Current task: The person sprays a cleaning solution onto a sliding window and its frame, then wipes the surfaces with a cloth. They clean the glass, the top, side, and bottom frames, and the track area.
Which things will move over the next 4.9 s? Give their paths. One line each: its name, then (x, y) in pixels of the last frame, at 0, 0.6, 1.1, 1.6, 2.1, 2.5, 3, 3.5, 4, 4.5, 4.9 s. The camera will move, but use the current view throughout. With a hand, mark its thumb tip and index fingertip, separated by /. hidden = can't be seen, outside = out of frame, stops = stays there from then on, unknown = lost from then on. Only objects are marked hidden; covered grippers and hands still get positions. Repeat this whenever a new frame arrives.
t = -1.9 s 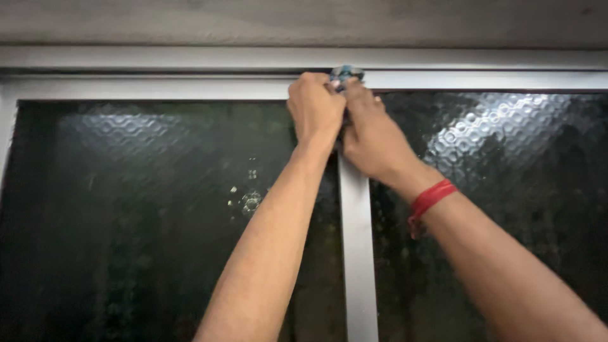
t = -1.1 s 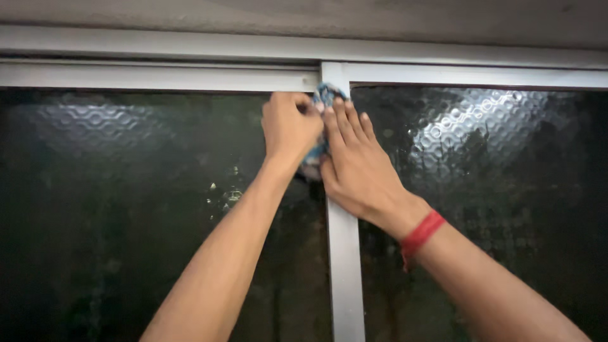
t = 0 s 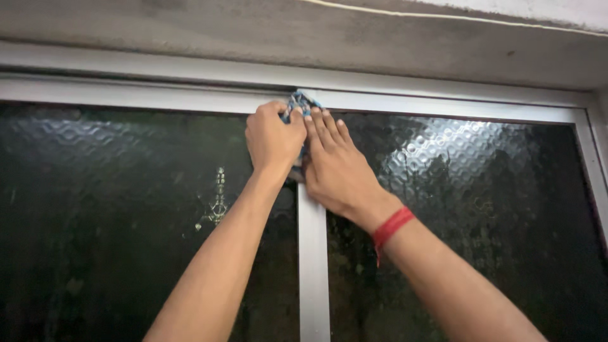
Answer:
blue and white checked cloth: (303, 119) (305, 114) (307, 98) (312, 137) (325, 169) (349, 186) (346, 223) (352, 164) (385, 225) (383, 174) (390, 213)
left hand: (297, 109)/(291, 115) (301, 101)/(296, 112) (304, 93)/(296, 102) (314, 123)/(307, 133) (322, 158)/(314, 163) (341, 170)/(330, 175) (339, 216)/(322, 209) (360, 175)/(338, 169) (392, 238)/(369, 222) (386, 188)/(366, 174) (398, 219)/(378, 217)
right hand: (315, 160)/(313, 115) (313, 158)/(315, 112) (317, 143)/(316, 103) (327, 177)/(327, 132) (337, 220)/(337, 169) (406, 211)/(390, 175) (420, 271)/(402, 228) (360, 231)/(375, 179) (386, 311)/(406, 244) (375, 254)/(399, 199) (393, 284)/(406, 233)

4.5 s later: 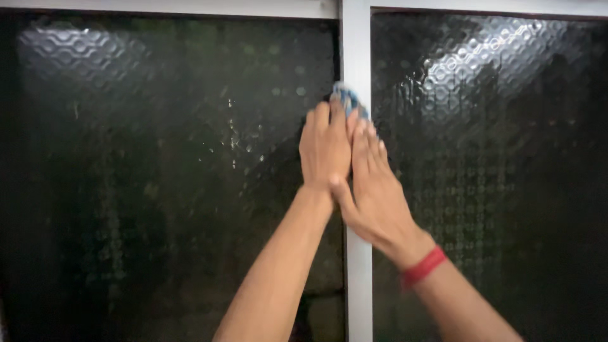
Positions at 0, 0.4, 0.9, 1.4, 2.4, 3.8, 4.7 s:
blue and white checked cloth: (350, 105) (355, 142) (354, 129) (352, 118) (369, 204) (355, 247) (348, 267)
left hand: (354, 118)/(338, 103) (363, 148)/(347, 145) (361, 142)/(344, 128) (361, 126)/(346, 126) (376, 213)/(368, 208) (366, 257)/(354, 251) (355, 276)/(343, 269)
right hand: (333, 179)/(362, 130) (347, 203)/(366, 161) (354, 197)/(371, 155) (347, 179)/(365, 139) (356, 279)/(384, 228) (338, 325)/(371, 267) (334, 338)/(361, 288)

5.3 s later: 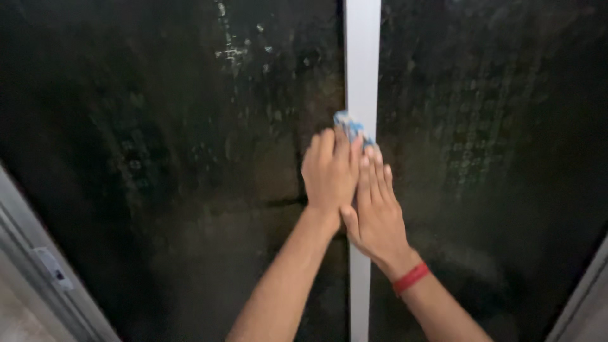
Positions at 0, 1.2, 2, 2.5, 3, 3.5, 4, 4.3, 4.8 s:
blue and white checked cloth: (352, 129) (355, 241) (349, 216) (337, 165) (340, 226) (338, 186) (328, 255) (315, 216) (318, 272)
left hand: (359, 141)/(347, 134) (361, 247)/(350, 239) (355, 225)/(344, 217) (345, 180)/(330, 169) (346, 237)/(332, 224) (344, 198)/(331, 187) (334, 263)/(323, 254) (321, 228)/(308, 222) (323, 283)/(312, 275)
right hand: (343, 203)/(368, 160) (347, 299)/(366, 259) (343, 281)/(362, 239) (334, 231)/(355, 187) (333, 288)/(352, 246) (333, 251)/(353, 206) (320, 313)/(338, 268) (313, 278)/(329, 236) (314, 334)/(329, 291)

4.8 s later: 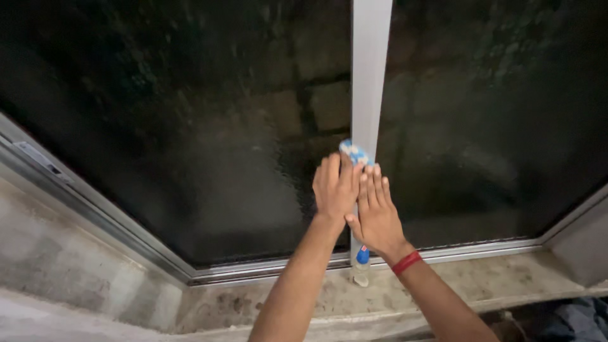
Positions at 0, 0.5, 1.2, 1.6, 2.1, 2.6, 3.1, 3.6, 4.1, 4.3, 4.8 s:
blue and white checked cloth: (355, 154) (362, 132) (353, 206) (352, 162) (348, 203) (348, 203) (346, 212) (350, 214) (356, 219) (356, 223) (349, 219)
clear spray bottle with blue nozzle: (361, 265) (361, 265) (361, 265) (361, 265) (361, 265) (361, 265) (361, 265) (349, 258) (297, 254) (290, 256) (287, 254)
left hand: (361, 166)/(348, 157) (365, 142)/(354, 136) (358, 211)/(349, 204) (355, 172)/(346, 164) (352, 207)/(345, 199) (352, 208)/(343, 201) (345, 214)/(338, 208) (349, 214)/(342, 210) (357, 223)/(350, 219) (357, 227)/(351, 223) (346, 222)/(344, 220)
right hand: (345, 214)/(365, 175) (347, 194)/(373, 152) (339, 252)/(361, 217) (338, 217)/(362, 180) (333, 243)/(355, 210) (329, 245)/(351, 214) (350, 246)/(362, 220) (339, 259)/(350, 240) (292, 263)/(299, 248) (290, 269)/(298, 246) (345, 248)/(349, 229)

